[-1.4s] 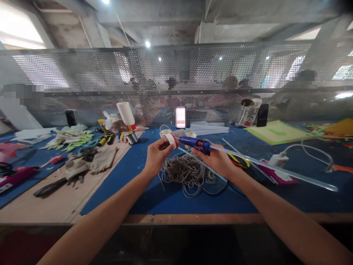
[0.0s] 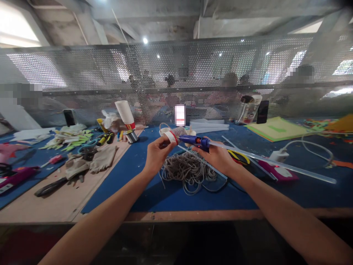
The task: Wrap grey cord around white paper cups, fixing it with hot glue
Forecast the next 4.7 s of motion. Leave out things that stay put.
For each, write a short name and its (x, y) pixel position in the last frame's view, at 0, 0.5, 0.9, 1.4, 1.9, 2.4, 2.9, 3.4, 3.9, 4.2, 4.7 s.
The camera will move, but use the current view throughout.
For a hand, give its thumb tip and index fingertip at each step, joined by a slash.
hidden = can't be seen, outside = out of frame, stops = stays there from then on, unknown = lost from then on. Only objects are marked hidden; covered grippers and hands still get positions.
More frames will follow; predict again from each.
white paper cup with red band, wrapped in grey cord: (176, 135) (176, 135) (176, 135) (175, 135) (175, 135) (175, 138) (178, 141) (179, 140) (180, 141) (182, 141) (182, 143)
blue hot glue gun: (196, 141) (196, 142) (196, 142) (196, 142) (196, 143) (198, 139) (204, 128) (216, 123) (218, 134) (215, 138) (214, 140)
right hand: (195, 149)/(197, 142) (195, 149)/(196, 142) (195, 149)/(196, 142) (195, 150)/(197, 144) (195, 149)/(197, 143) (196, 146)/(196, 145) (205, 136)/(206, 138) (220, 127)/(219, 133) (220, 136)/(224, 142) (218, 139)/(222, 143) (220, 137)/(224, 137)

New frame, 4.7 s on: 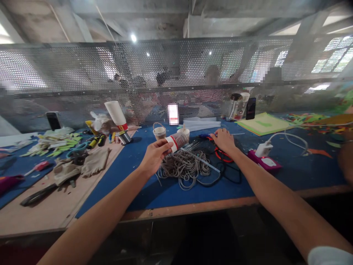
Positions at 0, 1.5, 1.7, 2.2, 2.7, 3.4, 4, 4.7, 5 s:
white paper cup with red band, wrapped in grey cord: (176, 141) (182, 148) (182, 148) (183, 150) (183, 150) (184, 150) (185, 151) (186, 147) (183, 143)
blue hot glue gun: (207, 137) (216, 137) stops
left hand: (173, 143)/(173, 141) (182, 153)/(182, 149) (182, 154)/(182, 150) (183, 155)/(183, 152) (183, 156)/(183, 153) (183, 156)/(183, 154) (182, 157)/(183, 155) (182, 153)/(181, 151) (178, 149)/(178, 146)
right hand: (212, 134)/(216, 134) (187, 145)/(187, 145) (187, 145)/(186, 145) (187, 144)/(187, 144) (187, 144)/(188, 145) (188, 144)/(188, 144) (188, 144)/(187, 144) (198, 132)/(193, 133) (194, 135)/(189, 140)

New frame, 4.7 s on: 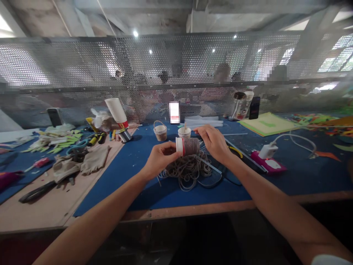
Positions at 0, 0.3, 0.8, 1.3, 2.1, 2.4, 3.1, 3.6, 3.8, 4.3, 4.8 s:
white paper cup with red band, wrapped in grey cord: (188, 146) (185, 142) (188, 138) (190, 138) (190, 138) (189, 139) (186, 140) (185, 140) stops
left hand: (183, 153)/(182, 151) (179, 149)/(179, 145) (172, 142)/(173, 143) (174, 143)/(174, 143) (176, 144)/(177, 148) (177, 145)/(175, 147) (175, 142)/(182, 142) (178, 144)/(181, 144) (181, 146)/(184, 147) (181, 147)/(184, 147) (176, 143)/(179, 142)
right hand: (200, 131)/(194, 132) (195, 135)/(190, 139) (198, 134)/(194, 135) (200, 134)/(197, 132) (200, 135)/(196, 131) (200, 135)/(196, 131) (198, 135)/(192, 132) (195, 139)/(192, 131) (191, 143)/(186, 138) (189, 145)/(187, 145) (206, 129)/(204, 128)

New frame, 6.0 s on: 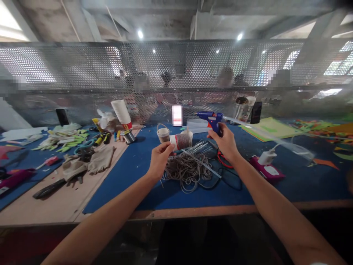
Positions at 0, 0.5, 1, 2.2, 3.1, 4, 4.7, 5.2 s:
white paper cup with red band, wrapped in grey cord: (180, 141) (185, 144) (186, 146) (183, 145) (178, 142) (176, 139) stops
blue hot glue gun: (211, 120) (204, 127) (196, 134) (195, 134) (196, 137) (192, 144) stops
left hand: (175, 145)/(177, 144) (182, 148)/(183, 147) (183, 149)/(184, 148) (181, 149)/(180, 151) (177, 147)/(175, 145) (175, 146)/(174, 144) stops
right hand: (210, 130)/(213, 126) (200, 141)/(200, 140) (195, 147)/(191, 140) (194, 147)/(190, 142) (195, 146)/(195, 148) (192, 149)/(193, 145) stops

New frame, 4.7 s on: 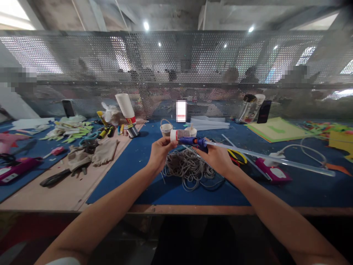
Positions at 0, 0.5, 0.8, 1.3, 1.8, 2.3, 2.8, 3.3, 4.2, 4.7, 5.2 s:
blue hot glue gun: (195, 143) (195, 143) (195, 143) (195, 143) (195, 142) (196, 141) (197, 140) (197, 139) (195, 142) (199, 137) (214, 122)
right hand: (195, 148)/(198, 144) (196, 148)/(198, 144) (196, 148)/(198, 144) (196, 148)/(199, 145) (196, 148)/(200, 145) (197, 147)/(201, 145) (197, 146)/(203, 145) (197, 146)/(204, 144) (196, 148)/(201, 146) (196, 144)/(201, 144) (214, 129)/(213, 134)

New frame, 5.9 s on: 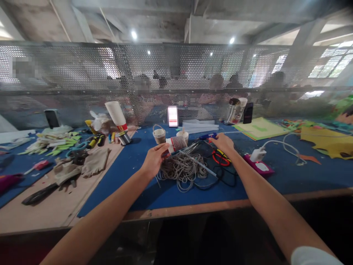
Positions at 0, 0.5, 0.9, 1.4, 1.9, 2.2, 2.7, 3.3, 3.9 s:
white paper cup with red band, wrapped in grey cord: (176, 144) (177, 147) (179, 149) (179, 149) (181, 150) stops
left hand: (171, 144)/(171, 144) (175, 146)/(175, 145) (178, 149)/(179, 147) (177, 149)/(179, 147) (183, 155)/(184, 151) (182, 155)/(183, 152) (182, 157)/(184, 155) stops
right hand: (210, 138)/(216, 139) (189, 145)/(189, 143) (185, 151)/(185, 150) (186, 150)/(186, 152) (189, 148)/(188, 149) stops

